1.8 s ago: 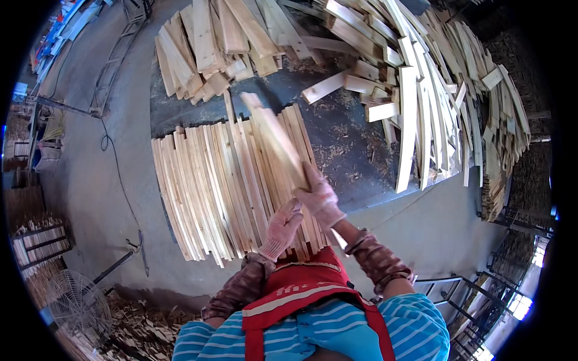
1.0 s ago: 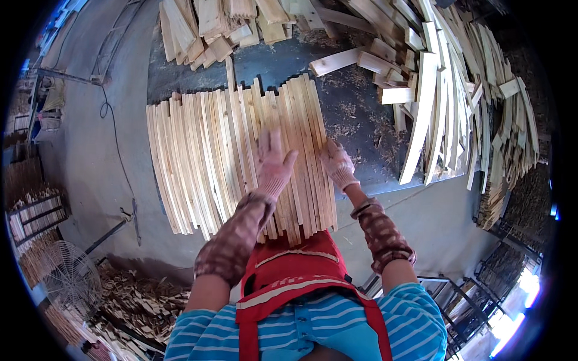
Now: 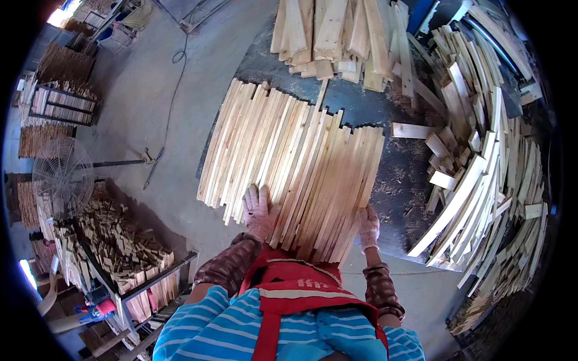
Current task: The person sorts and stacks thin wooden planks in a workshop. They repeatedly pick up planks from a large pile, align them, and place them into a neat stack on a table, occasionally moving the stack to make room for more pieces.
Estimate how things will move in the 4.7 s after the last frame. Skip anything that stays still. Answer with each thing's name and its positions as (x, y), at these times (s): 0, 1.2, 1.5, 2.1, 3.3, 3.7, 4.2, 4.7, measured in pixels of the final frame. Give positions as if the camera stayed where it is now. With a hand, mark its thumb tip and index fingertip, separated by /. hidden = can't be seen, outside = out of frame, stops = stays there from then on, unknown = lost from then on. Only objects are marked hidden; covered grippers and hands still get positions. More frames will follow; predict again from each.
bundle of wooden planks: hidden hidden hidden hidden (491, 163) (478, 164) (495, 164) (480, 156)
left hand: (279, 208)/(264, 187) (255, 181)/(238, 174) (285, 186)/(266, 166) (432, 171)/(418, 164) (461, 230)/(460, 208) (476, 202)/(472, 182) (494, 189)/(487, 177) (474, 190)/(469, 184)
right hand: (362, 208)/(365, 202) (408, 229)/(426, 229) (433, 237)/(454, 236) (451, 220)/(462, 211) (484, 198)/(492, 179) (484, 173)/(494, 159) (486, 192)/(492, 183) (484, 206)/(480, 204)

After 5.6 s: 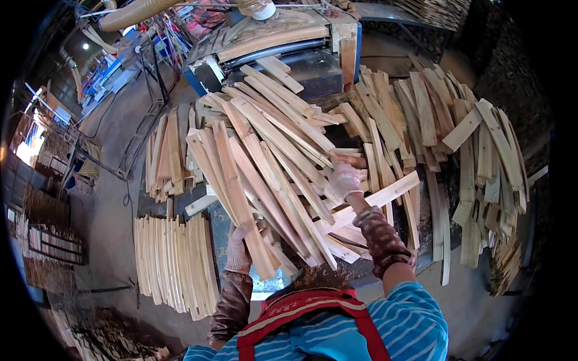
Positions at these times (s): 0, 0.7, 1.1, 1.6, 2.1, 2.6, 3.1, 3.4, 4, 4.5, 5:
bundle of wooden planks: (231, 194) (257, 177) (251, 175) (250, 182) (242, 194) (226, 215) (220, 238) (215, 256) (174, 294) (162, 327) (135, 317)
pair of pale wooden planks: hidden hidden (290, 122) (299, 162) (297, 175) (304, 184) (293, 194) (231, 245) (173, 284) (150, 324) (121, 310)
left hand: (249, 224)/(250, 215) (275, 211)/(266, 197) (272, 211)/(260, 197) (275, 217)/(257, 203) (263, 224)/(248, 211) (253, 247)/(236, 234) (252, 267)/(233, 259) (254, 281)/(236, 269) (202, 313)/(192, 304) (177, 332)/(177, 331) (146, 331)/(150, 325)
right hand: (325, 171)/(332, 161) (303, 208)/(309, 191) (321, 156)/(326, 148) (330, 217)/(319, 209) (324, 230)/(318, 211) (324, 232)/(307, 210) (312, 248)/(308, 230) (276, 283)/(264, 267) (200, 317)/(193, 294) (170, 339)/(160, 327) (147, 330)/(141, 313)

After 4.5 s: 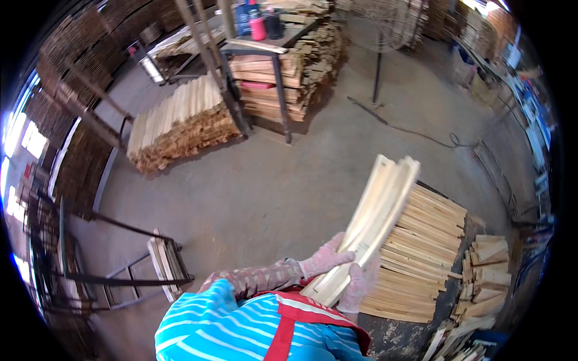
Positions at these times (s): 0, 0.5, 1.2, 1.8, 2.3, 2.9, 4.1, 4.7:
row of aligned wooden planks: (411, 253) (411, 253) (411, 253) (411, 253) (411, 253) (413, 259) (399, 267) (403, 265)
bundle of wooden planks: (363, 221) (391, 183) (420, 161) (435, 187) (429, 190) (422, 203) (416, 196) (418, 200)
pair of pale wooden planks: (381, 227) (420, 193) (443, 164) (437, 209) (381, 290) (371, 322) (387, 333) (380, 338)
left hand: (351, 255)/(347, 237) (371, 205)/(371, 202) (399, 173)/(402, 171) (414, 187)/(421, 177) (412, 189)/(416, 184) (402, 205)/(410, 199) (423, 201)/(422, 199) (413, 202)/(415, 196)
right hand: (354, 266)/(372, 247) (376, 219)/(398, 213) (398, 170)/(412, 180) (400, 198)/(411, 215) (349, 260)/(354, 281) (342, 298)/(346, 313) (360, 227)/(357, 234) (331, 338)/(324, 335)

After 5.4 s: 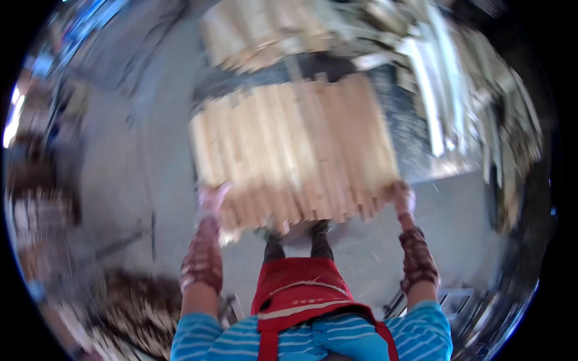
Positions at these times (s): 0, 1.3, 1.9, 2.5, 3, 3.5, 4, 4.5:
row of aligned wooden planks: (294, 153) (342, 133) stops
bundle of wooden planks: hidden hidden (405, 79) (415, 69) (421, 69) (434, 58) (428, 62) (434, 59)
pale wooden plank: hidden hidden hidden (435, 45) (465, 68) (471, 88) stops
left hand: (224, 188)/(205, 183) (382, 153)/(373, 150) (413, 88)/(390, 92) (429, 96)/(407, 92) (428, 97)/(425, 96) (441, 87)/(432, 83) (440, 91)/(431, 87) (446, 87)/(431, 79)

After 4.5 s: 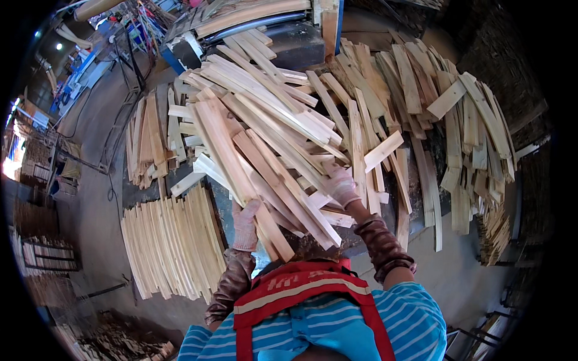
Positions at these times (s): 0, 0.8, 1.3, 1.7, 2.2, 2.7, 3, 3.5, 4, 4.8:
bundle of wooden planks: (235, 171) (255, 184) (258, 184) (258, 187) (254, 184) (246, 180) (237, 185) (231, 183) (235, 179) (241, 177)
narrow wooden strip: hidden hidden (274, 193) (354, 147) (418, 183) (414, 197) stops
left hand: (257, 201)/(251, 189) (257, 191)/(254, 179) (260, 194)/(263, 187) (257, 199)/(255, 190) (253, 198)/(249, 187) (255, 200)/(253, 191) (254, 202)/(252, 193) (249, 204)/(243, 193) (254, 204)/(240, 193) (271, 195)/(239, 188)
right hand: (321, 176)/(325, 163) (293, 196)/(288, 185) (292, 212)/(283, 195) (373, 207)/(369, 196) (405, 207)/(410, 202) (292, 151)/(303, 132) (301, 174)/(302, 167) (275, 185)/(287, 154) (304, 162)/(313, 139) (314, 158)/(321, 138)

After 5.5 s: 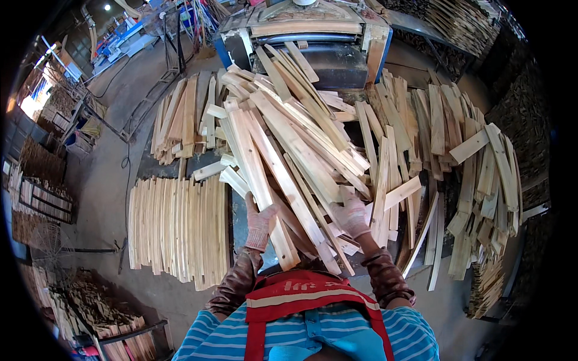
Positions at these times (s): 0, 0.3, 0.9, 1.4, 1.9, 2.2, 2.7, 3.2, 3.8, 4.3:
bundle of wooden planks: (258, 185) (254, 187) (246, 195) (230, 199) (169, 224) (148, 233) (163, 227) (168, 225) stops
long tan wooden plank: hidden hidden hidden hidden hidden hidden (312, 205) (312, 204) (313, 161) (266, 174)
left hand: (277, 206)/(254, 191) (268, 209)/(252, 195) (255, 210)/(261, 201) (257, 210)/(250, 197) (201, 235)/(195, 242) (165, 237)/(158, 245) (168, 232)/(154, 232) (277, 200)/(273, 190) (308, 201)/(298, 184) (280, 200)/(278, 187)
right hand: (331, 205)/(340, 188) (308, 234)/(310, 225) (330, 200)/(336, 180) (302, 222)/(310, 197) (220, 257)/(211, 229) (176, 247)/(170, 232) (226, 228)/(225, 221) (305, 240)/(307, 218) (319, 196)/(318, 180) (336, 151)/(341, 128)

